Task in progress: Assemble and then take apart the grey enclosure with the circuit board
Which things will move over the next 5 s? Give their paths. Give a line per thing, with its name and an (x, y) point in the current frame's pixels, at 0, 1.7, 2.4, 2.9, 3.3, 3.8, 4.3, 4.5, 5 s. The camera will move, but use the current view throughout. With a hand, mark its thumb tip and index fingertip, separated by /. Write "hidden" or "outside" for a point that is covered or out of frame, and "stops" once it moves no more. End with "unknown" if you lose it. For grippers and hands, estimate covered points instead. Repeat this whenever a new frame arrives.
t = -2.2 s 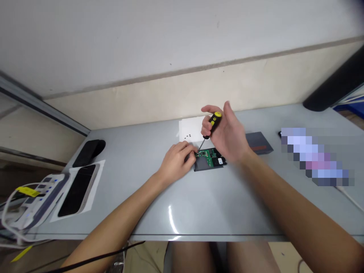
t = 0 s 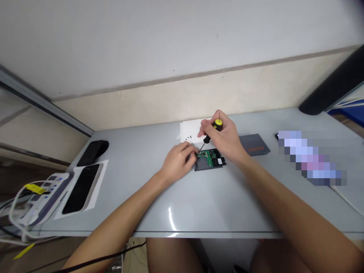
black and yellow screwdriver: (210, 134) (252, 147) (235, 134) (214, 132) (213, 133) (226, 133) (221, 136) (223, 134) (211, 134)
grey enclosure base with circuit board: (209, 159) (210, 159) (211, 159) (211, 159) (208, 156) (208, 152) (209, 151) (208, 151) (202, 152)
grey enclosure cover with orange lettering: (253, 145) (233, 150) (209, 158) (208, 153) (205, 148) (206, 145) (208, 144) (207, 144) (202, 145)
left hand: (191, 153)/(198, 155) (200, 172)/(201, 150) (206, 176)/(206, 150) (202, 158)/(202, 155) (198, 154)/(200, 150) (200, 156)/(200, 145) (195, 153)/(196, 151) (194, 154)/(196, 154) (188, 152)/(191, 154)
right hand: (199, 119)/(210, 129) (241, 154)/(233, 148) (227, 130)/(219, 133) (221, 115)/(215, 131) (217, 119)/(212, 132) (234, 109)/(228, 128) (227, 115)/(225, 132) (230, 113)/(226, 130) (212, 122)/(211, 134)

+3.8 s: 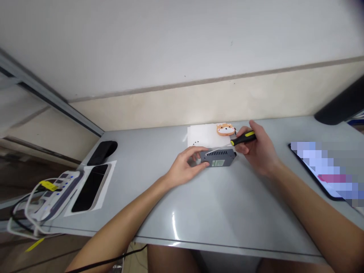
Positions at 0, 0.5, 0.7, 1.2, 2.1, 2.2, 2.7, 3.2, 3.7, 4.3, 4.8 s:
black and yellow screwdriver: (237, 141) (232, 144) (233, 142) (221, 141) (246, 141) (246, 141) (247, 141) (226, 138) (221, 140) (232, 134) (245, 133)
grey enclosure base with circuit board: (217, 159) (218, 159) (217, 159) (211, 159) (209, 160) (209, 160) (209, 160) (218, 167) (215, 165) (212, 162) (213, 157)
grey enclosure cover with orange lettering: (217, 154) (218, 153) (217, 153) (212, 154) (209, 156) (209, 156) (209, 155) (217, 163) (215, 156) (213, 171) (213, 155)
left hand: (208, 163)/(209, 152) (203, 160)/(204, 158) (203, 161)/(204, 161) (196, 158)/(200, 161) (207, 159)/(211, 160) (207, 160)/(211, 160) (206, 160)/(215, 160) (212, 171)/(225, 166) (204, 165)/(208, 158) (207, 170)/(212, 151) (203, 154)/(202, 160)
right hand: (246, 118)/(239, 136) (239, 123)/(235, 140) (242, 121)/(236, 138) (223, 129)/(220, 141) (251, 129)/(250, 137) (251, 129)/(250, 137) (251, 128)/(252, 136) (230, 128)/(225, 136) (224, 130)/(219, 138) (241, 118)/(233, 132) (259, 113)/(251, 128)

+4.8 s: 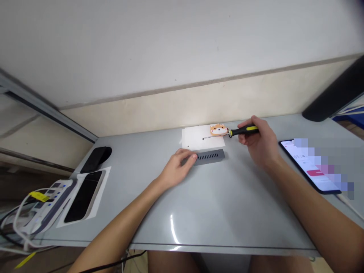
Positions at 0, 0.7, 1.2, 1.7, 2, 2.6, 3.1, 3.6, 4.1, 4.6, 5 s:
black and yellow screwdriver: (235, 133) (224, 143) (223, 143) (223, 138) (212, 142) (225, 135) (232, 137) (232, 137) (233, 137) (233, 138) (236, 135)
grey enclosure base with circuit board: (207, 158) (206, 159) (206, 159) (206, 159) (206, 159) (202, 158) (197, 157) stops
grey enclosure cover with orange lettering: (207, 156) (206, 156) (206, 156) (206, 156) (206, 157) (202, 155) (197, 154) stops
left hand: (196, 156)/(197, 161) (185, 156)/(191, 154) (184, 158)/(193, 155) (182, 158)/(194, 156) (184, 161)/(196, 158) (190, 161)/(203, 151) (191, 159)/(199, 147) (194, 160)/(203, 150) stops
right hand: (247, 113)/(240, 128) (230, 131)/(225, 140) (229, 132)/(225, 141) (228, 130)/(222, 137) (214, 135)/(210, 141) (230, 124)/(225, 133) (236, 126)/(234, 135) (238, 126)/(235, 135) (238, 126)/(235, 134) (238, 129)/(235, 135) (243, 124)/(241, 131)

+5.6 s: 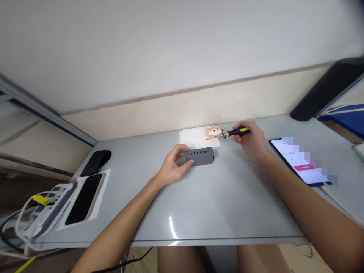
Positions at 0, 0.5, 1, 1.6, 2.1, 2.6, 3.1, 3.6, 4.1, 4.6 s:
black and yellow screwdriver: (231, 133) (241, 132) (244, 134) (233, 156) (231, 161) (230, 162) (231, 161) stops
grey enclosure cover with orange lettering: (199, 156) (203, 156) (203, 159) (204, 162) stops
left hand: (192, 159)/(190, 152) (197, 161)/(192, 154) (193, 155)/(194, 150) (193, 155)/(195, 157) (192, 155)/(195, 156) stops
right hand: (241, 124)/(237, 128) (247, 121)/(246, 128) (251, 121)/(248, 130) (234, 148)/(234, 159) (227, 154)/(233, 165) (226, 153)/(232, 164) (228, 153)/(232, 163) stops

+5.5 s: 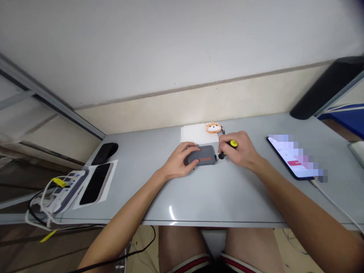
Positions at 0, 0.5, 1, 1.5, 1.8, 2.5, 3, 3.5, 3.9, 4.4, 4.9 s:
black and yellow screwdriver: (224, 153) (225, 153) (225, 153) (223, 155) (210, 157) (218, 147) (225, 138) (227, 137) (225, 138) (219, 147) (221, 147)
grey enclosure cover with orange lettering: (201, 155) (202, 154) (201, 155) (201, 155) (201, 155) (202, 154) (202, 155) (202, 155) (199, 160) (191, 166) (191, 167)
tiny black screw: (193, 169) (193, 169) (193, 169) (193, 169) (193, 169) (192, 145) (191, 132) (190, 134) stops
left hand: (197, 161)/(201, 151) (200, 166)/(204, 153) (194, 164)/(203, 153) (186, 160)/(200, 150) (186, 156)/(198, 148) (198, 159)/(199, 160) (190, 132)/(190, 136) (191, 139)/(191, 139) (193, 155)/(193, 149) (191, 147)/(196, 153) (196, 152)/(198, 154)
right hand: (221, 146)/(225, 155) (221, 146)/(224, 156) (223, 145)/(225, 155) (221, 146)/(223, 157) (209, 149)/(209, 160) (221, 136)/(217, 148) (229, 128)/(223, 138) (232, 126)/(225, 136) (228, 128)/(222, 139) (218, 136)/(217, 148) (221, 135)/(220, 147)

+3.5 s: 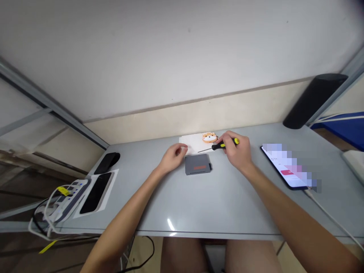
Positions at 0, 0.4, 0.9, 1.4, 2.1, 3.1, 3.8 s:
black and yellow screwdriver: (218, 146) (217, 148) (212, 157) (213, 156) (219, 149) (215, 151) (220, 146)
grey enclosure cover with orange lettering: (197, 164) (194, 169) (186, 175) (186, 175) (200, 178) (197, 180) (197, 180)
tiny black screw: hidden hidden (203, 166) (203, 166) (203, 166) (195, 163) (186, 148)
left hand: (187, 149)/(188, 149) (188, 164)/(189, 158) (187, 156)/(193, 162) (192, 161)/(194, 163) (197, 162)/(200, 157) (198, 162)/(199, 165) (184, 147)/(186, 147)
right hand: (222, 136)/(217, 146) (219, 138)/(215, 149) (210, 146)/(210, 157) (212, 145)/(213, 156) (222, 139)/(218, 148) (218, 140)/(214, 150) (224, 136)/(219, 146)

